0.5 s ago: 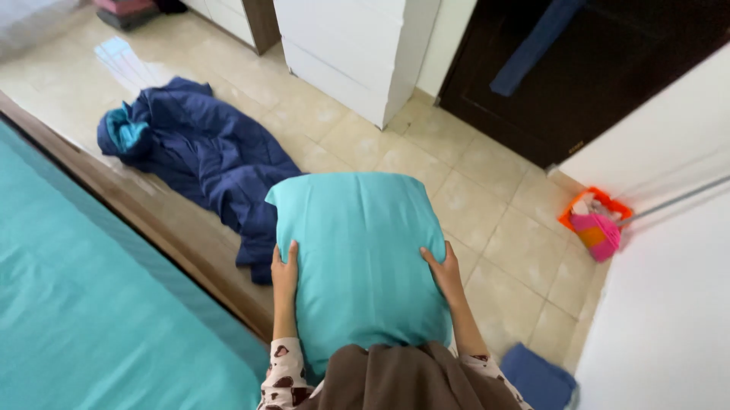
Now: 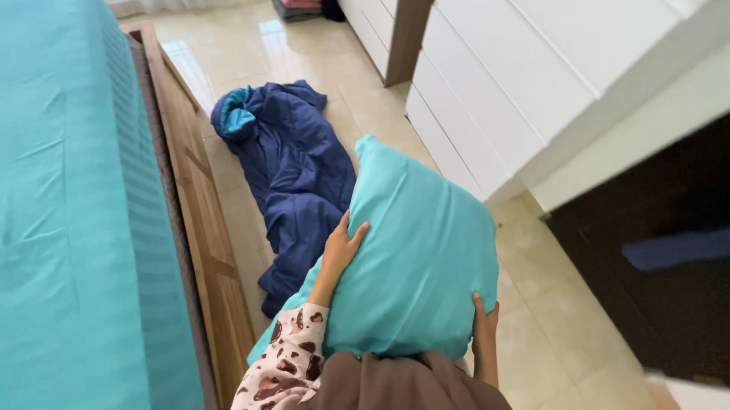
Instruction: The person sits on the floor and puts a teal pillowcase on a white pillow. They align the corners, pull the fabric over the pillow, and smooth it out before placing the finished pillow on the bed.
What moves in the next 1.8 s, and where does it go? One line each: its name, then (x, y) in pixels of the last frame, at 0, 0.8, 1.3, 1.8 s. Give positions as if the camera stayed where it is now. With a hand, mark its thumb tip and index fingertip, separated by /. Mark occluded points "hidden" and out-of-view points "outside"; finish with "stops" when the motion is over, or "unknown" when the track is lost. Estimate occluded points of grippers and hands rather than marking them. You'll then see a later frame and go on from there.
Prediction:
pillow in teal pillowcase: (408, 260) (326, 149) (303, 63) (237, 20)
left hand: (366, 223)/(347, 206) (255, 146)/(241, 155) (244, 45)/(229, 49) (188, 38)/(180, 51)
right hand: (476, 289)/(482, 288) (376, 114)/(382, 118) (366, 57)/(372, 63) outside

